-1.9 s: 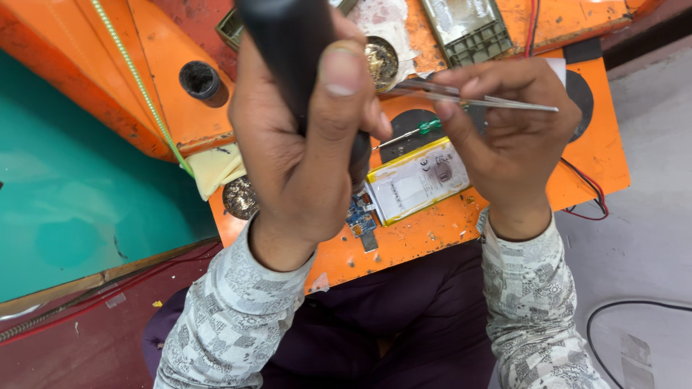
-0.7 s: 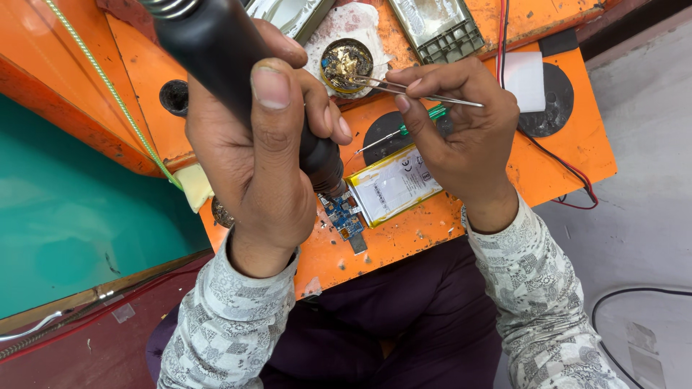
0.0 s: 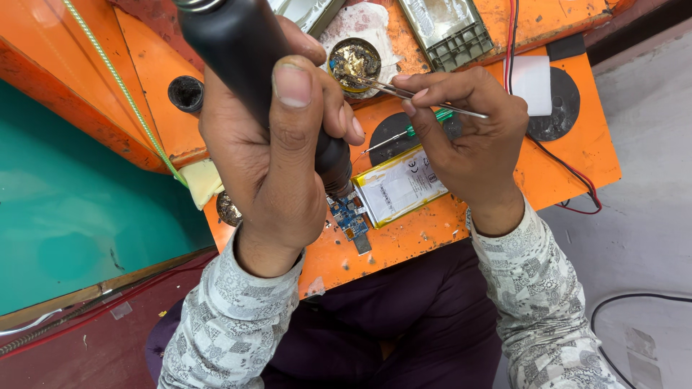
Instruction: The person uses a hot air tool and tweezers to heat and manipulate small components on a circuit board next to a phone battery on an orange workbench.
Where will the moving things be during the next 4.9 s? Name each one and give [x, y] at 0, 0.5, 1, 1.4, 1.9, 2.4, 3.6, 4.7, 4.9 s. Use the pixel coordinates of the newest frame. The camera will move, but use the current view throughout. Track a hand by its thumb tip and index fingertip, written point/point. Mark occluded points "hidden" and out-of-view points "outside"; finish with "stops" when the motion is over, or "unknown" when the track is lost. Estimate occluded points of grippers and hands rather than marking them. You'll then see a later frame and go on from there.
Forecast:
black hot air gun: [265, 84] [260, 85] [261, 86] [261, 87] [266, 89] [273, 94] [275, 97] [293, 91] [301, 91]
metal tweezers: [424, 98] [421, 101] [417, 101] [418, 88] [451, 124] [404, 170] [407, 177] stops
left hand: [290, 78]/[307, 71] [280, 83]/[305, 76] [279, 83]/[303, 75] [281, 81]/[303, 75] [291, 79]/[309, 76] [302, 79]/[317, 79] [307, 92]/[320, 83] [327, 94]/[334, 81] [332, 102]/[340, 76]
right hand: [409, 101]/[422, 102] [404, 103]/[418, 100] [404, 102]/[419, 102] [411, 95]/[431, 92] [429, 131]/[458, 117] [398, 178]/[418, 165] [401, 190]/[418, 177] stops

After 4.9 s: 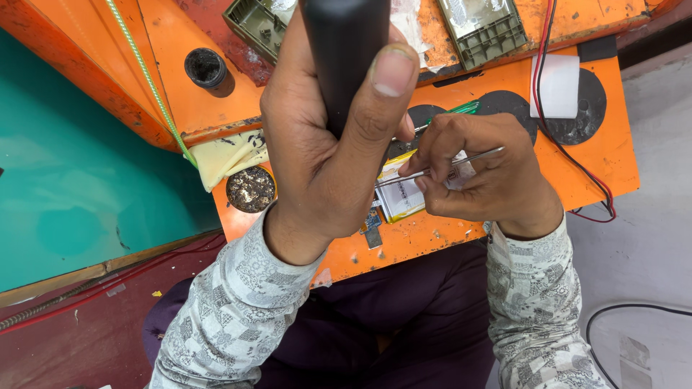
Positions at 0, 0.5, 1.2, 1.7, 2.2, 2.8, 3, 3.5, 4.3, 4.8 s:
metal tweezers: [432, 170] [433, 171] [433, 173] [433, 172] [433, 173] [433, 173] [433, 173] [437, 174] [451, 165] [434, 173]
left hand: [388, 79]/[388, 52] [384, 84]/[385, 51] [388, 87]/[388, 55] [378, 80]/[376, 66] [391, 78]/[386, 57] [377, 84]/[375, 65] [377, 81]/[373, 66] [378, 83]/[376, 64] stops
right hand: [416, 180]/[442, 171] [418, 183]/[442, 175] [416, 182]/[442, 175] [415, 180]/[441, 172] [416, 182]/[443, 173] [418, 182]/[445, 175] [418, 183]/[443, 174] [420, 183]/[447, 175] [430, 174]/[460, 167] [420, 184]/[445, 176]

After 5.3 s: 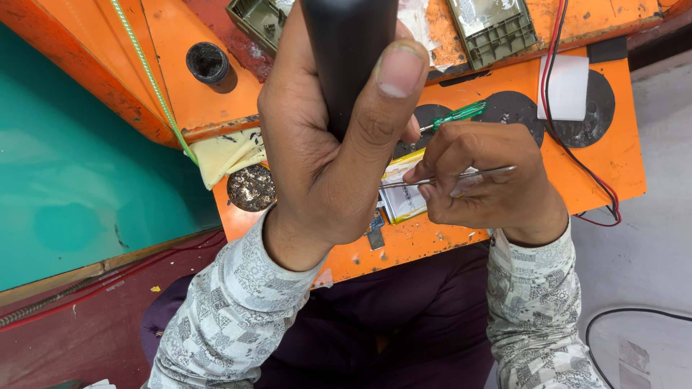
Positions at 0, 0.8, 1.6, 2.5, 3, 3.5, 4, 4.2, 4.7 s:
black hot air gun: [349, 65] [331, 65] [220, 124] [236, 113] [243, 112] [296, 112] [273, 106] stops
metal tweezers: [443, 178] [476, 153] hidden [391, 266] hidden hidden hidden hidden hidden
silver battery with yellow edges: [428, 185] [429, 178] [416, 193] [412, 186] [412, 186] [433, 181] [421, 184] stops
small blue circuit board: [375, 223] [375, 223] [375, 223] [359, 215] [361, 215] stops
left hand: [387, 95]/[386, 62] [377, 75]/[379, 61] [270, 150]/[300, 115] [268, 153]/[309, 115] [271, 156]/[310, 104] [331, 141]/[348, 101] [315, 145]/[341, 100] [315, 146]/[343, 102] [315, 148]/[347, 117]
right hand: [417, 185]/[448, 183] [442, 154]/[480, 157] [381, 224]/[393, 162] [354, 240]/[379, 222] [357, 240]/[389, 220] [423, 219]/[433, 149] [432, 220]/[414, 152] [432, 222]/[411, 152] [428, 224]/[409, 156]

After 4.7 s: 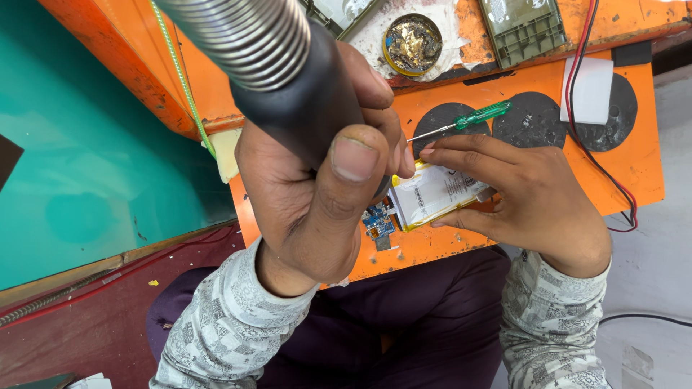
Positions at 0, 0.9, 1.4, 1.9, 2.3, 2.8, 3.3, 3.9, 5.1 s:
metal tweezers: hidden hidden [602, 260] [469, 244] [457, 251] [447, 246] stops
left hand: [356, 156]/[380, 118] [362, 154]/[379, 112] [361, 155]/[377, 107] [356, 150]/[373, 104] unknown
right hand: [443, 225]/[427, 156] [443, 223]/[428, 156] [454, 229]/[495, 167] [454, 240]/[482, 239] [427, 233]/[463, 245] [416, 223]/[447, 241] stops

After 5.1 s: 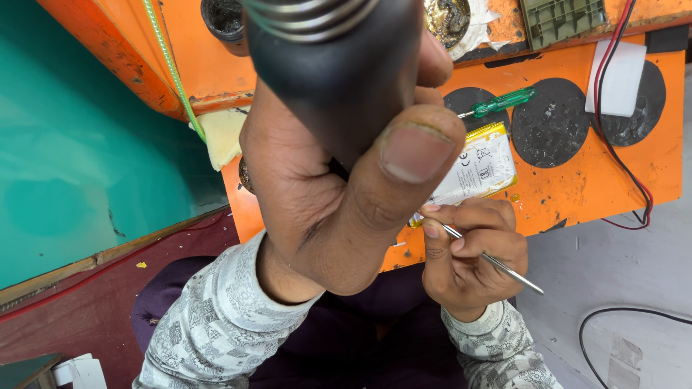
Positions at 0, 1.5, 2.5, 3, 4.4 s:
metal tweezers: [467, 242] [473, 238] [472, 240] [465, 240] [446, 197]
right hand: [429, 215]/[464, 237] [431, 213]/[464, 234] [430, 214]/[466, 235] [428, 216]/[461, 238] [407, 177]/[437, 200]

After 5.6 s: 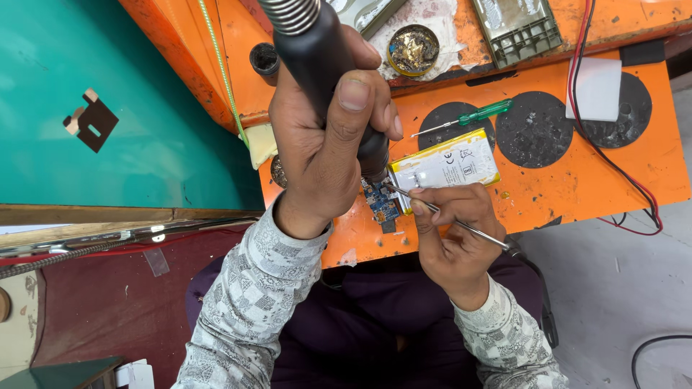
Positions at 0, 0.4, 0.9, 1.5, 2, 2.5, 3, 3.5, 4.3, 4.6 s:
black hot air gun: [328, 84] [318, 80] [318, 74] [319, 74] [312, 75] [314, 76] [314, 80] [306, 79] [310, 75] [317, 74]
metal tweezers: [448, 217] [447, 217] [529, 244] [488, 212] [491, 213] [489, 215] [516, 260] [430, 233] stops
left hand: [353, 87]/[364, 69] [346, 85]/[359, 69] [338, 78]/[354, 66] [338, 76]/[353, 68] [330, 78]/[347, 70] [335, 80]/[350, 69] [336, 83]/[352, 72] [328, 83]/[345, 69] [334, 84]/[351, 69] [338, 82]/[355, 70]
right hand: [415, 199]/[436, 213] [415, 199]/[437, 215] [482, 214]/[496, 217] [447, 201]/[463, 175] [453, 201]/[463, 181] [449, 200]/[460, 178] [548, 271]/[495, 234] [404, 213]/[413, 216] stops

